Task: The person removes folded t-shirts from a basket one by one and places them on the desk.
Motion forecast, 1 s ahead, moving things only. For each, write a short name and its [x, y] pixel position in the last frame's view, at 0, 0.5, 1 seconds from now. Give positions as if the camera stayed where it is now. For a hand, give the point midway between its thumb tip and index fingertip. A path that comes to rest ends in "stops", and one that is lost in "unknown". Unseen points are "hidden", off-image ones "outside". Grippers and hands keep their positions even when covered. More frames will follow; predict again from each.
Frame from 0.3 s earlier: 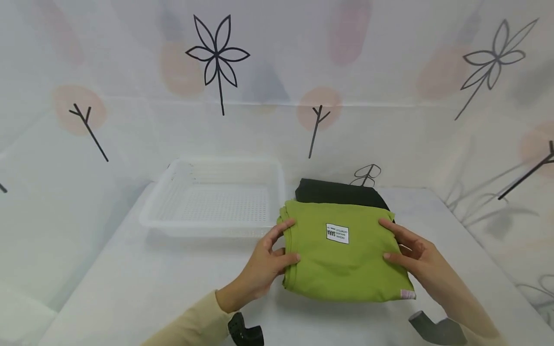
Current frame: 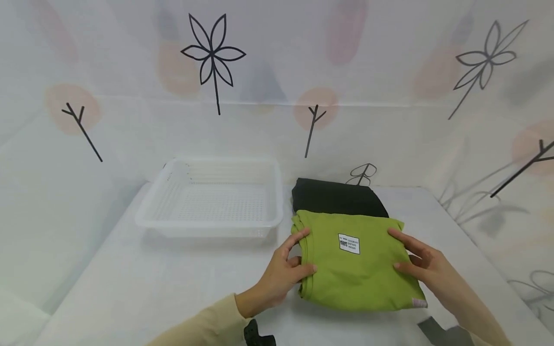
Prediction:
folded lime green t-shirt: [355, 260] [368, 275] [366, 280]
left hand: [321, 250] [336, 264] [335, 273]
right hand: [400, 246] [409, 258] [405, 271]

